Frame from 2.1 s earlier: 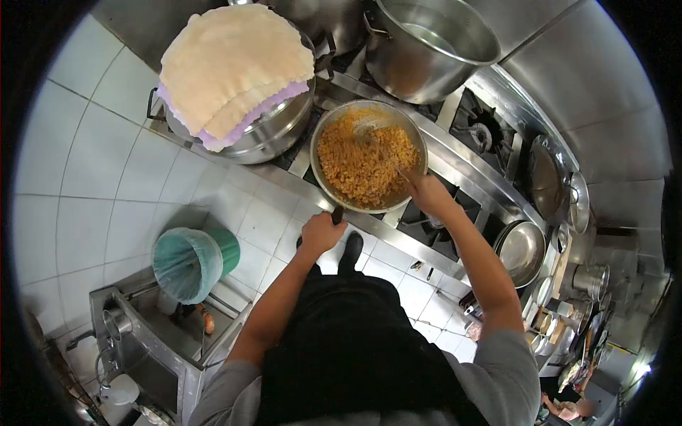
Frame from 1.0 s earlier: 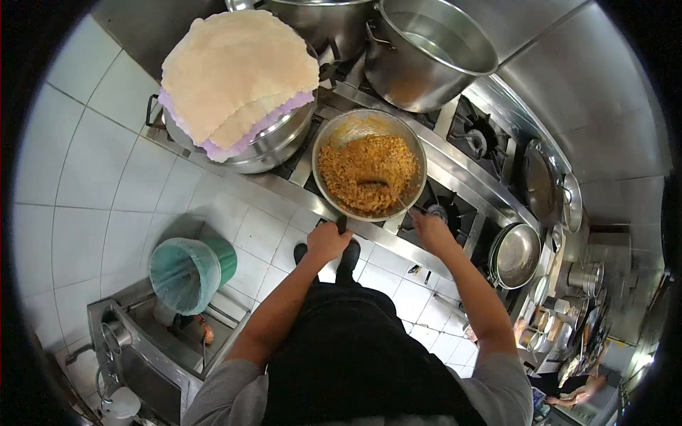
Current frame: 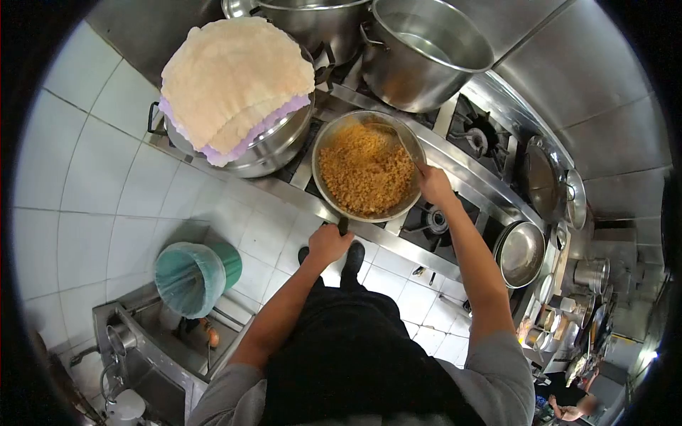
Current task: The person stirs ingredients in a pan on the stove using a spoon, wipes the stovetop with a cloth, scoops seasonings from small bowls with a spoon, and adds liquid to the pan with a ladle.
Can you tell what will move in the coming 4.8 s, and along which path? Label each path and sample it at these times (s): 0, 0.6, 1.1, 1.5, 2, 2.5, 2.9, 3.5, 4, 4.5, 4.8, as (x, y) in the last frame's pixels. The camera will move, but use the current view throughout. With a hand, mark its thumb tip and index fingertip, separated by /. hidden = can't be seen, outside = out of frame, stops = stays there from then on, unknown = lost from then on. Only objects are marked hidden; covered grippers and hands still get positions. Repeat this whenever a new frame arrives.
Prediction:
long metal stirring spoon: (403, 143) (393, 165) (398, 186) (413, 199) (398, 216) (401, 178) (413, 146) (401, 190) (390, 203) (396, 187) (402, 187)
right hand: (415, 172)/(414, 164) (422, 197)/(414, 178) (434, 214)/(422, 196) (439, 224)/(432, 212) (427, 232)/(420, 222) (421, 199)/(418, 189) (427, 174)/(427, 166) (413, 223)/(413, 211) (388, 224)/(383, 228) (408, 229)/(408, 215) (409, 217)/(409, 205)

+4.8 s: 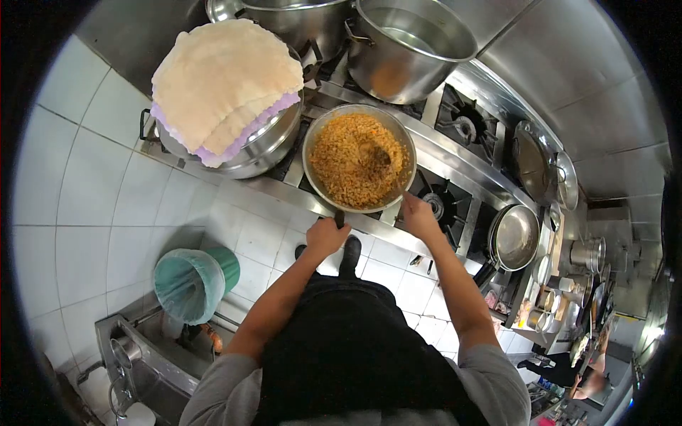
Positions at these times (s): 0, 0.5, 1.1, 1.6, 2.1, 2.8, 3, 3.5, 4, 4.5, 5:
long metal stirring spoon: (394, 177) (404, 166) (387, 148) (401, 135) (387, 171) (385, 156) (354, 157) (405, 175) (380, 188) (384, 202) (399, 208)
right hand: (404, 205)/(402, 194) (419, 193)/(416, 184) (395, 176)/(396, 171) (410, 158)/(409, 151) (413, 197)/(407, 181) (402, 182)/(399, 170) (372, 182)/(367, 166) (432, 216)/(426, 199) (397, 211)/(394, 200) (408, 226)/(403, 217) (430, 228)/(421, 221)

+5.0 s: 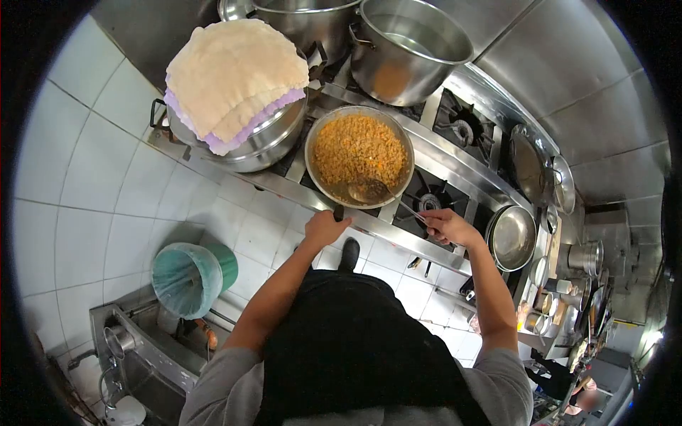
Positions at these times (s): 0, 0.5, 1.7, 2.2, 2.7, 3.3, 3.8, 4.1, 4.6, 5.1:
long metal stirring spoon: (396, 201) (387, 188) (397, 175) (387, 184) (393, 168) (396, 174) (390, 195) (396, 208) stops
left hand: (352, 219)/(331, 224) (351, 222)/(332, 224) (357, 225)/(334, 226) (348, 234)/(330, 243) (341, 341)/(334, 346) (322, 334)/(328, 346) (296, 306)/(289, 303) (313, 283)/(309, 273) (359, 357)/(357, 361) (367, 359)/(368, 362)
right hand: (427, 220)/(418, 215) (397, 210)/(396, 201) (394, 203)/(397, 192) (394, 223)/(399, 205) (412, 209)/(413, 199) (414, 210)/(413, 195) (416, 235)/(425, 212) (422, 270)/(417, 258) (423, 230)/(417, 222) (423, 244)/(428, 244)

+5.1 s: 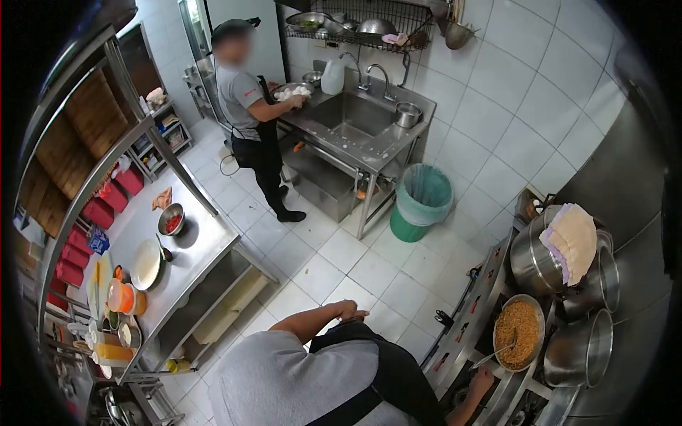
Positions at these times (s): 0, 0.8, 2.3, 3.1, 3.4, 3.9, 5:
left hand: (368, 316)/(348, 319) (323, 329)/(314, 322) (251, 327)/(256, 325) (250, 311)/(254, 309) (117, 394)/(127, 387) outside/(167, 415) (301, 327)/(306, 323)
right hand: (483, 367)/(479, 373) (385, 359)/(391, 354) (324, 390)/(327, 388) (338, 401)/(340, 402) (341, 405)/(343, 404) (322, 417)/(324, 417) (288, 415)/(288, 415)

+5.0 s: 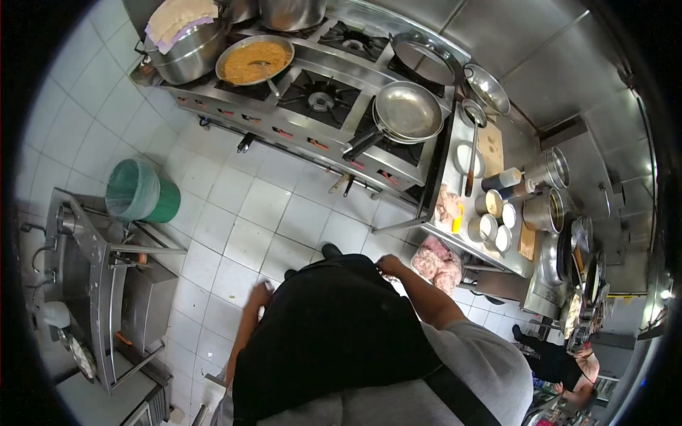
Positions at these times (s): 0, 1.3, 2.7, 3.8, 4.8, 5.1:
pink wiping cloth: (448, 204) (444, 200) (357, 146) (324, 136) (351, 128) (363, 119)
left hand: (268, 287)/(264, 283) (280, 287)/(278, 289) (247, 304)/(247, 301) (200, 259)/(205, 263) (228, 206)/(229, 211) (220, 194)/(221, 200)
right hand: (377, 269)/(377, 269) (440, 212)/(441, 204) (350, 150)/(354, 142) (325, 141)/(325, 129) (340, 131)/(347, 121) (352, 116)/(357, 113)

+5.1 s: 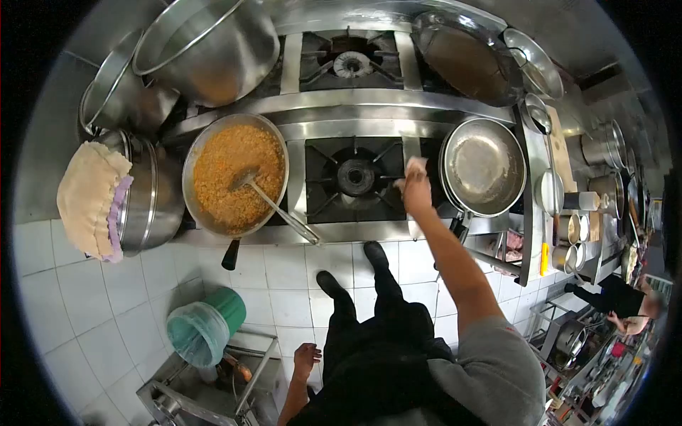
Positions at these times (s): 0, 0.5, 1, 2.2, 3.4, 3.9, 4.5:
pink wiping cloth: (415, 170) (377, 122) (349, 128) (496, 325) (524, 260) stops
left hand: (312, 344)/(316, 346) (326, 369)/(331, 369) (196, 344)/(194, 332) (382, 363)/(380, 361) (438, 378)/(432, 379) (459, 361)/(453, 360) (444, 364)/(439, 362)
right hand: (407, 184)/(411, 175) (363, 132)/(366, 125) (347, 135)/(340, 135) (526, 340)/(520, 333) (594, 213)/(598, 206) (583, 199)/(589, 189) (577, 197)/(584, 186)

